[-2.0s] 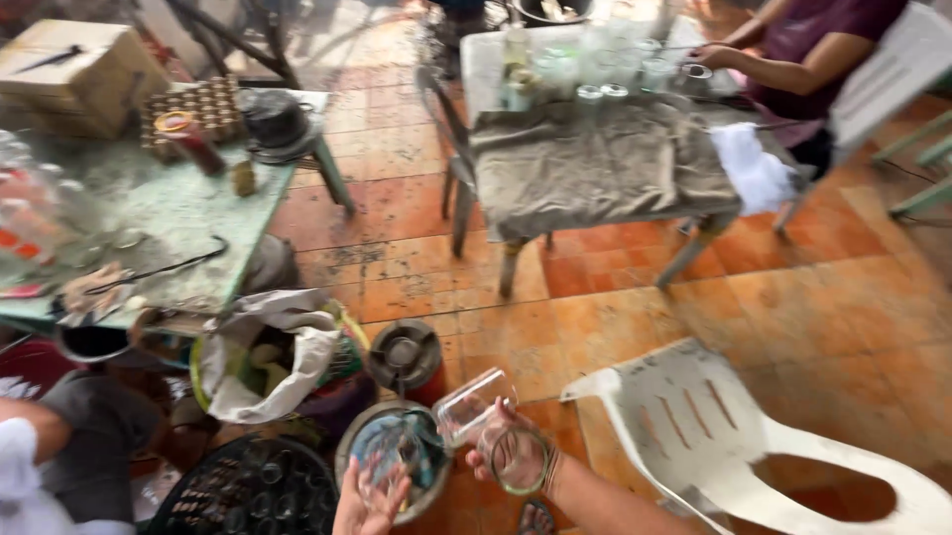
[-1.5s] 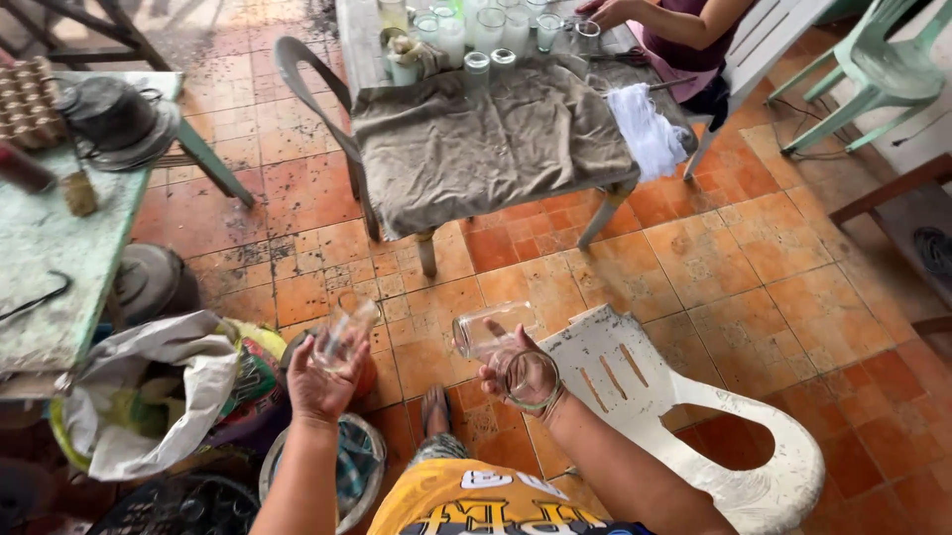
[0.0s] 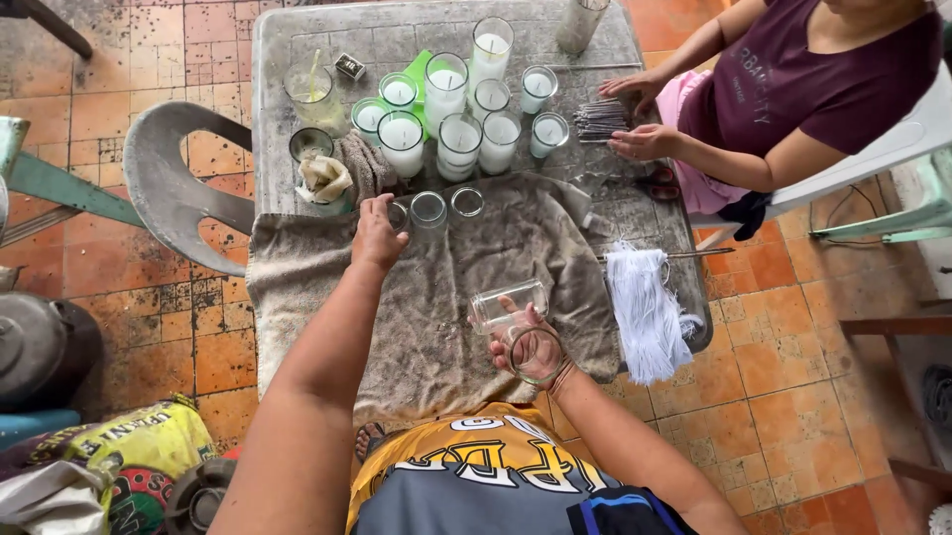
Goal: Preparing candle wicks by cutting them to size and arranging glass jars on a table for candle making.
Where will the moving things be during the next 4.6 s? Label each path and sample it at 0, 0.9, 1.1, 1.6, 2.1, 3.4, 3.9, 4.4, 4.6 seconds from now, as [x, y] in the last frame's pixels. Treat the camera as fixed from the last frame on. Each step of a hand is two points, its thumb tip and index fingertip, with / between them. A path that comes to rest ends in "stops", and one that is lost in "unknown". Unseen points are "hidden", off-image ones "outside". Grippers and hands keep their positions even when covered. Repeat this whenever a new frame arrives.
clear glass jar: [507, 305] [354, 265] [346, 230] [352, 223] [355, 233] stops
clear glass jar: [533, 352] [512, 305] [528, 300] [547, 207] [495, 208] hidden hidden hidden hidden
left hand: [406, 236]/[390, 197] [369, 278]/[344, 249] [361, 247]/[346, 211] [370, 241]/[351, 193] [349, 284]/[316, 233] outside outside outside outside
right hand: [528, 303]/[498, 296] [524, 280]/[485, 296] [555, 275]/[513, 289] [529, 236]/[545, 193] [496, 232]/[489, 189] outside/[288, 511] outside outside outside

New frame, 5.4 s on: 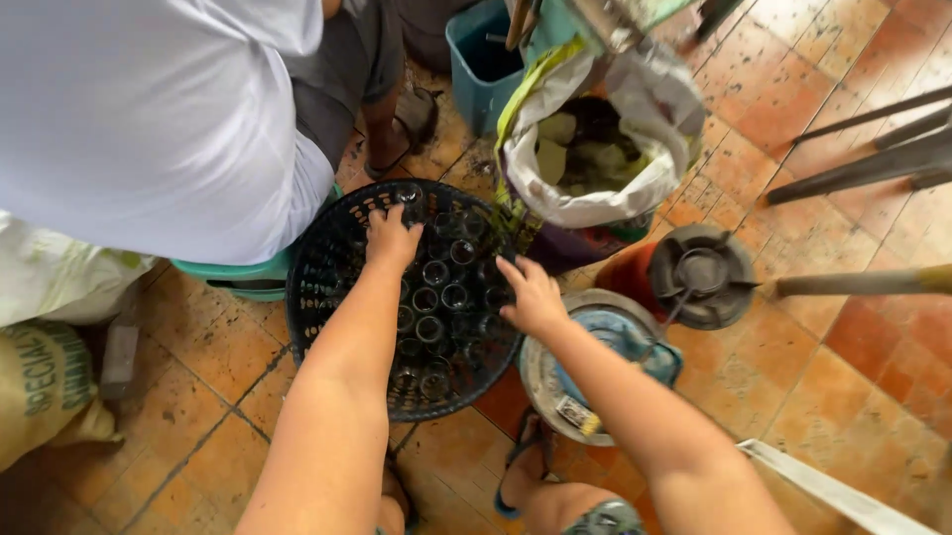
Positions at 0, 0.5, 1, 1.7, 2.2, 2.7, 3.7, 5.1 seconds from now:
clear glass jar: [408, 204] [408, 183] [392, 196] [450, 271] [865, 421] outside outside outside
clear glass jar: hidden [462, 212] [463, 221] [655, 344] outside outside outside outside
left hand: [419, 223]/[400, 206] [426, 189]/[413, 178] [405, 202]/[388, 179] [468, 281]/[459, 221] [906, 443]/[868, 338] outside outside outside
right hand: [502, 311]/[500, 258] [470, 231]/[447, 206] [471, 239]/[463, 205] [694, 402]/[674, 319] outside outside outside outside

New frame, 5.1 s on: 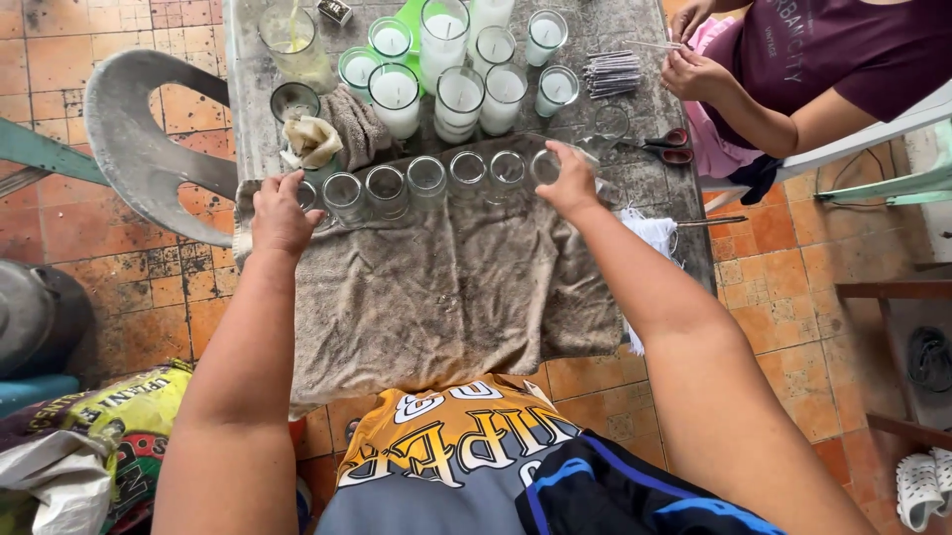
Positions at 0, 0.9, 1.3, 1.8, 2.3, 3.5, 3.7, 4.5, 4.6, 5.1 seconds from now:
left hand: [322, 215]/[300, 175] [293, 246]/[282, 244] [346, 360]/[333, 339] [346, 352]/[338, 335] [299, 466]/[303, 440] outside outside outside outside outside
right hand: [540, 190]/[548, 141] [470, 278]/[471, 260] [456, 365]/[453, 339] [456, 353]/[455, 334] [425, 347]/[425, 331] outside outside outside outside outside

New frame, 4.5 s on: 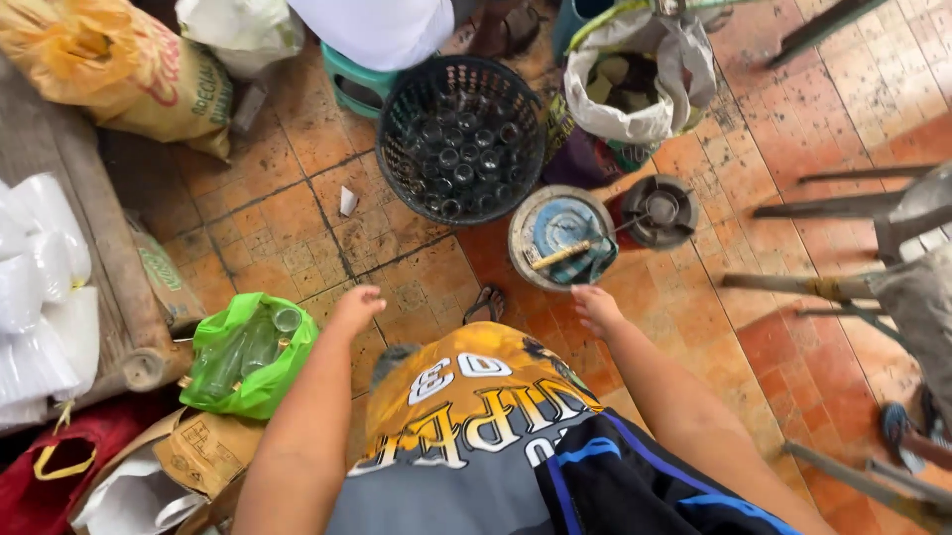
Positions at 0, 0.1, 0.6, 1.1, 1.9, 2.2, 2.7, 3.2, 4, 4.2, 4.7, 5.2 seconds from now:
clear glass jar: hidden hidden hidden hidden [468, 172] [469, 167] [475, 179] [488, 177] [510, 181] [513, 184] [518, 179] [563, 165]
clear glass jar: hidden hidden hidden hidden hidden hidden [428, 136] [476, 158] [493, 156] [496, 158] [499, 154] [529, 123]
clear glass jar: hidden hidden hidden hidden hidden hidden hidden hidden hidden hidden [469, 149] [496, 103]
left hand: [385, 303]/[376, 293] [392, 279]/[385, 268] [409, 201]/[409, 193] [455, 198]/[451, 186] [448, 158]/[448, 140] [422, 145]/[428, 115] [423, 146]/[418, 125] [470, 154]/[472, 152] [463, 168]/[475, 160] [463, 167]/[475, 163] [462, 156]/[459, 132] [485, 97]/[482, 95]
right hand: [570, 285]/[578, 287] [552, 274]/[561, 274] [487, 228]/[497, 226] [479, 193]/[485, 198] [476, 161]/[461, 163] [480, 161]/[463, 157] [489, 182]/[466, 164] [502, 191]/[487, 161] [522, 201]/[508, 165] [526, 205]/[511, 169] [531, 199]/[517, 164] [589, 201]/[563, 141]

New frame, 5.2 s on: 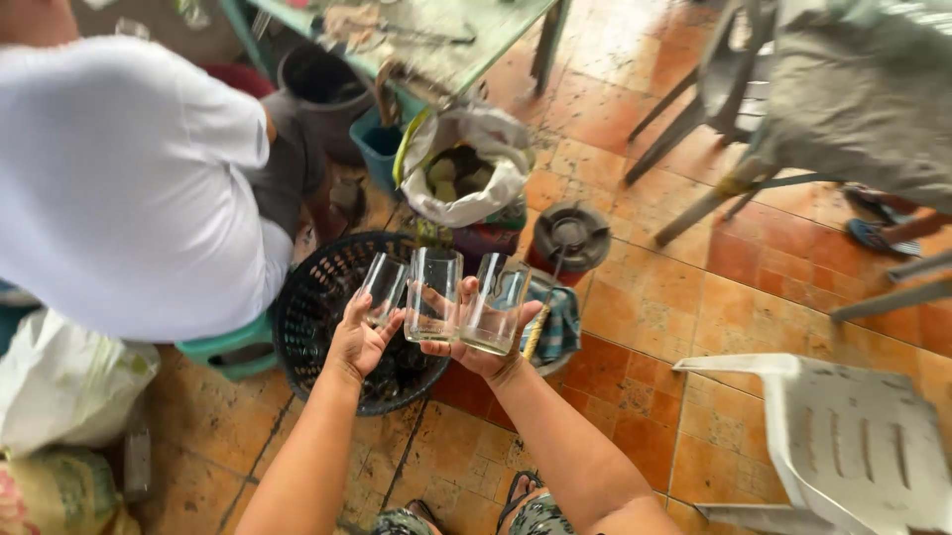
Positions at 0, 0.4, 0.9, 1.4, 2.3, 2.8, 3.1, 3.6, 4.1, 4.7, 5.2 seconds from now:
clear glass jar: hidden hidden hidden [872, 18] [872, 18] [872, 18] [872, 18] [879, 11] [867, 0] outside [880, 12]
clear glass jar: [495, 303] [799, 371] outside outside outside outside outside outside outside outside outside
clear glass jar: [433, 294] [707, 319] outside outside outside outside outside outside outside outside outside
clear glass jar: [382, 288] [509, 272] [653, 242] [794, 139] [946, 25] [902, 22] stops
left hand: [370, 295]/[365, 293] [494, 275]/[501, 270] [666, 247]/[622, 234] [831, 133]/[762, 109] outside [910, 35]/[923, 3] [922, 29]/[919, 1] [907, 11]/outside outside outside [910, 12]/outside
right hand: [546, 312]/[477, 284] [941, 436]/[842, 341] outside outside outside outside outside outside outside outside outside

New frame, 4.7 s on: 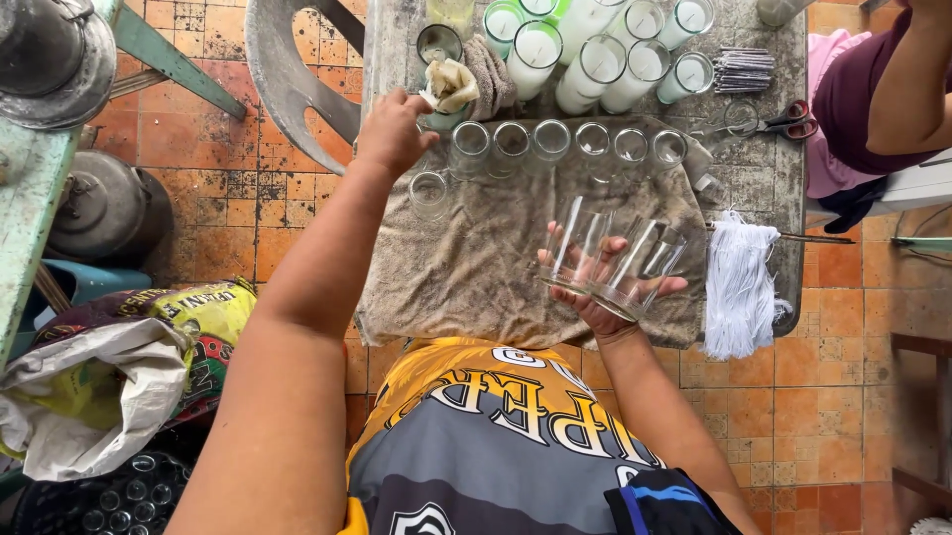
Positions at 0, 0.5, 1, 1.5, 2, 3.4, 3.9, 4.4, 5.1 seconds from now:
clear glass jar: [641, 269] [648, 276] [612, 260] [570, 241] [539, 215] [509, 201] stops
clear glass jar: [576, 244] [587, 248] [554, 237] [525, 227] [481, 211] [466, 201] stops
left hand: [441, 138]/[429, 108] [446, 160]/[441, 127] [540, 230]/[527, 215] [535, 241]/[512, 223] [479, 228]/[486, 195] [473, 221]/[480, 195] [397, 281]/[409, 274] [446, 345]/[449, 336] [407, 484]/[403, 467]
right hand: [685, 287]/[622, 244] [691, 300]/[636, 249] [654, 278]/[597, 238] [604, 246]/[553, 215] [529, 245]/[557, 204] [500, 238]/[542, 179] [542, 295]/[573, 251] [650, 362]/[657, 331] [637, 358]/[637, 347]

